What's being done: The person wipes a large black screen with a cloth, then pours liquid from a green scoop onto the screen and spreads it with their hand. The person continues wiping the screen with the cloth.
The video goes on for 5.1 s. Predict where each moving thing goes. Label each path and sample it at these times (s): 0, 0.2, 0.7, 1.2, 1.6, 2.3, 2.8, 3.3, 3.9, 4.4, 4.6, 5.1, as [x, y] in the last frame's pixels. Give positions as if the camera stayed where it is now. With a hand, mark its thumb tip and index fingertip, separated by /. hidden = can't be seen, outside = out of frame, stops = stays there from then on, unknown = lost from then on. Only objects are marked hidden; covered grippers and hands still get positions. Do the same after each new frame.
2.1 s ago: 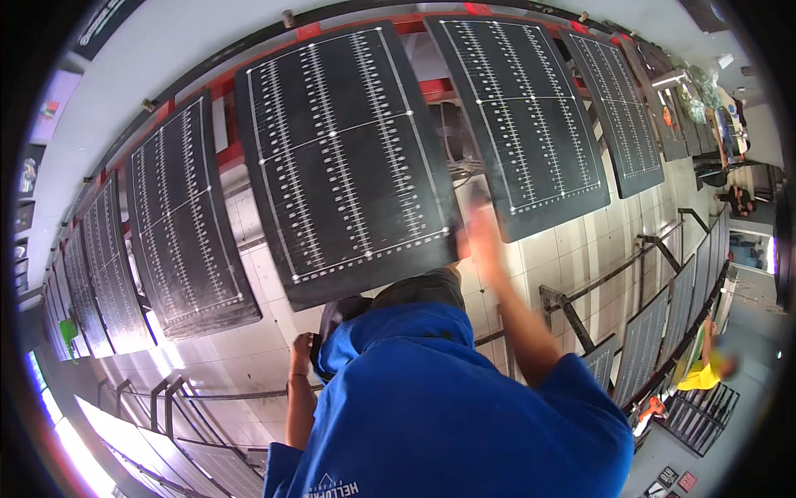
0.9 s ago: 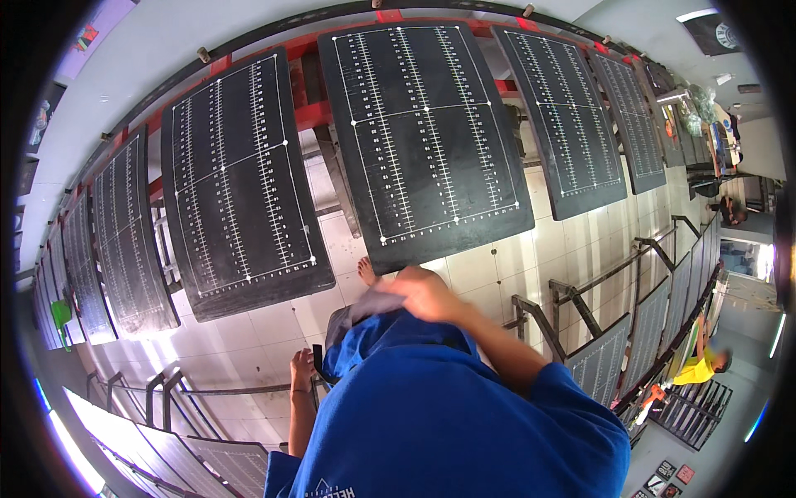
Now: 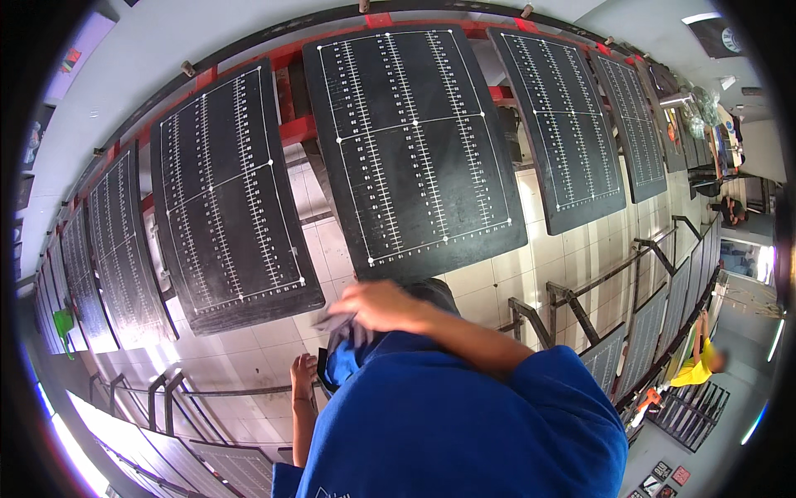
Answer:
gray-purple cloth: [345, 326] [505, 158] [476, 149] [432, 149] [304, 204] [405, 52] [252, 81] [377, 318] [470, 83] [487, 310] [400, 272] [271, 288]
left hand: [303, 353]/[310, 353] [313, 372]/[316, 370] [311, 377]/[318, 378] [314, 384]/[321, 384] [304, 364]/[310, 363] [352, 410]/[360, 411] [347, 417]/[352, 412] [370, 409]/[377, 407] [311, 385]/[318, 385] [236, 337]/[243, 339] [211, 342]/[218, 342] [223, 383]/[229, 386]
right hand: [362, 298]/[342, 289] [493, 177]/[489, 162] [497, 169]/[488, 144] [456, 155]/[448, 143] [331, 195]/[307, 186] [431, 51]/[419, 37] [259, 71]/[254, 69] [378, 296]/[376, 300] [494, 104]/[489, 80] [497, 318]/[495, 317] [380, 295]/[391, 284] [281, 297]/[283, 268]

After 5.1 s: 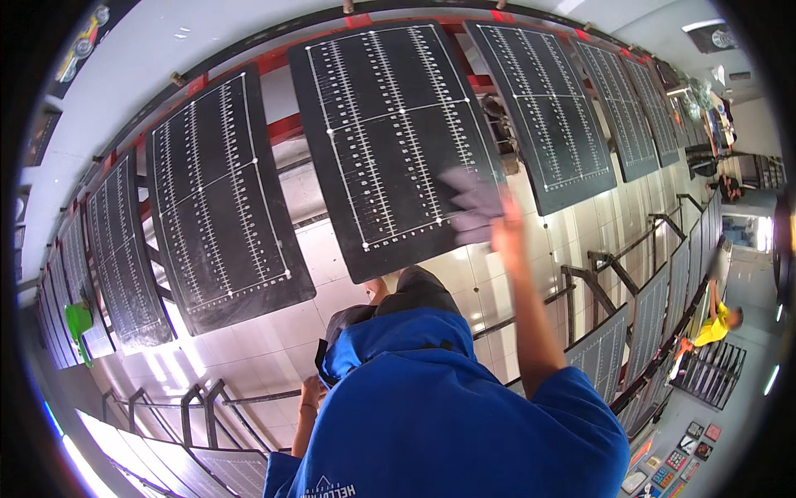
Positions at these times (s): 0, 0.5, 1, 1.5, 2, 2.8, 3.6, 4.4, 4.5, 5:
gray-purple cloth: [473, 205] [413, 215] [360, 250] [316, 268] [264, 219] [347, 65] [436, 40] [323, 245] [370, 319] [198, 297]
left hand: [315, 370]/[321, 373] [297, 360]/[303, 361] [297, 351]/[302, 350] [306, 332]/[311, 332] [306, 346]/[312, 344] [378, 345]/[384, 351] [358, 345]/[373, 346] [251, 351]/[258, 350] [235, 353]/[243, 353] [227, 367]/[232, 366]
right hand: [491, 209]/[489, 184] [439, 224]/[431, 198] [388, 232]/[354, 211] [322, 252]/[302, 252] [284, 218]/[272, 216] [374, 50]/[361, 35] [446, 32]/[452, 32] [345, 266]/[336, 259] [385, 322]/[382, 317] [209, 333]/[204, 325]

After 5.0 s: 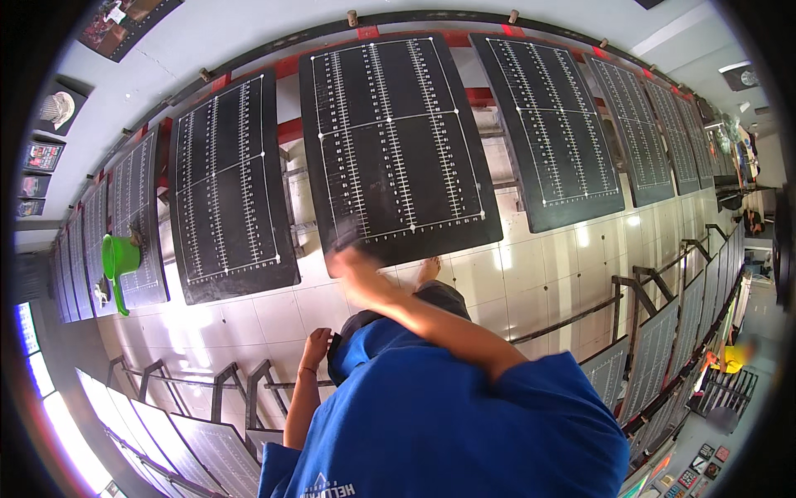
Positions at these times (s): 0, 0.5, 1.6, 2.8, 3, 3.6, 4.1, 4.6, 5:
gray-purple cloth: [347, 237] [496, 199] [483, 134] [433, 53] [274, 199] [281, 113] [438, 47] [289, 131] [275, 159]
left hand: [326, 334]/[329, 334] [317, 371]/[322, 374] [326, 393]/[332, 394] [353, 402]/[359, 400] [326, 372]/[333, 371] [330, 379]/[336, 378] [369, 396]/[375, 397] [358, 388]/[363, 387] [350, 390]/[358, 389]
right hand: [352, 278]/[347, 269] [474, 230]/[481, 227] [481, 149]/[476, 140] [446, 57]/[444, 53] [307, 187]/[302, 190] [308, 115]/[310, 119] [430, 45]/[430, 39] [301, 144]/[292, 147] [291, 166]/[289, 168]

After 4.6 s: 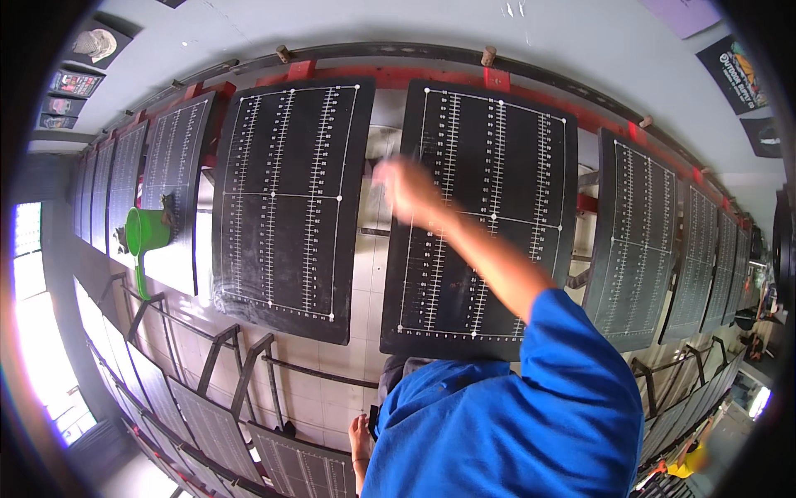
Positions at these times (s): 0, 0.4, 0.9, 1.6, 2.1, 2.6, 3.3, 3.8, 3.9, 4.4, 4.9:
gray-purple cloth: [383, 166] [359, 198] [561, 118] [458, 415] [389, 315] [544, 419] [212, 345] [332, 318] [329, 314] [265, 275] [363, 333]
left hand: [363, 416]/[366, 413] [355, 415]/[360, 412] [334, 394]/[337, 395] [264, 323]/[269, 325] [250, 339]/[255, 341] [243, 348]/[248, 349] [230, 338]/[235, 339] [227, 336]/[233, 338] [226, 332]/[232, 333] [217, 336]/[222, 339] [219, 339]/[223, 338]
right hand: [394, 189]/[381, 186] [375, 214]/[372, 215] [573, 132]/[574, 125] [473, 420]/[471, 418] [378, 341]/[376, 329] [570, 403]/[574, 400] [225, 338]/[211, 328] [334, 325]/[354, 311] [323, 315]/[342, 305] [267, 300]/[266, 290] [326, 315]/[338, 305]

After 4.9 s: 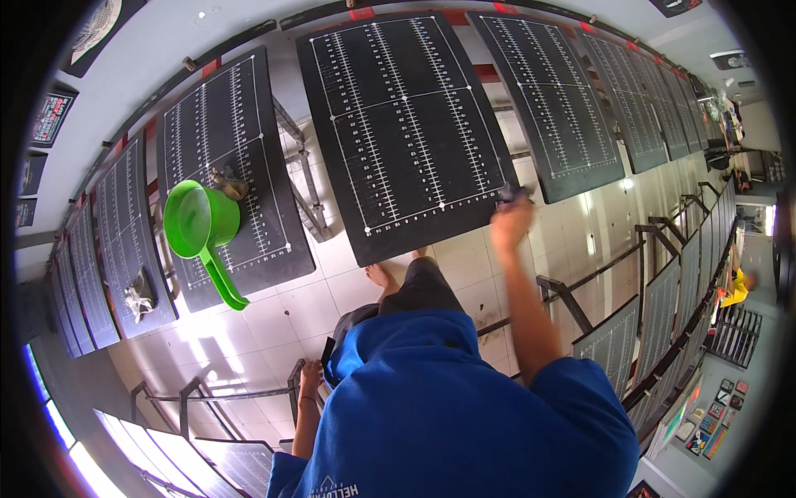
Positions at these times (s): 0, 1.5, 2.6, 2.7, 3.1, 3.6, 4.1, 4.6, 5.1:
gray-purple cloth: [512, 195] [427, 123] [438, 41] [394, 52] [403, 23] [354, 35] [264, 69] [301, 149] [310, 62]
left hand: [318, 367]/[320, 366] [318, 360]/[324, 358] [327, 347]/[332, 344] [333, 340]/[339, 337] [363, 402]/[367, 401] [346, 388]/[351, 386] [365, 396]/[371, 392] [341, 372]/[348, 368] [383, 389]/[390, 389]
right hand: [468, 207]/[473, 193] [440, 138]/[432, 129] [423, 55]/[421, 57] [382, 83]/[383, 88] [397, 42]/[391, 40] [373, 48]/[359, 42] [276, 65]/[270, 62] [313, 165]/[313, 168] [321, 64]/[312, 54]

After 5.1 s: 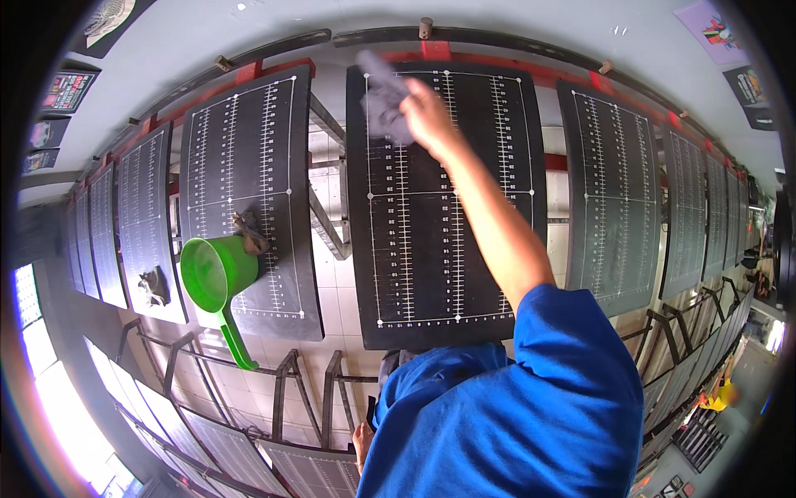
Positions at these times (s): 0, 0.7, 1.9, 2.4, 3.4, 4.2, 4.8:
gray-purple cloth: [386, 102] [388, 74] [363, 345] [358, 371] [370, 296] [421, 154] [317, 300]
left hand: [362, 419]/[368, 420] [358, 410]/[365, 411] [300, 364]/[304, 363] [319, 384]/[322, 382] [337, 376]/[340, 375] [388, 430]/[390, 427] [400, 443]/[403, 443]
right hand: [398, 111]/[390, 91] [418, 86]/[407, 77] [386, 342]/[387, 323] [392, 363]/[392, 350] [395, 320]/[394, 313] [441, 172]/[434, 162] [336, 314]/[328, 308]

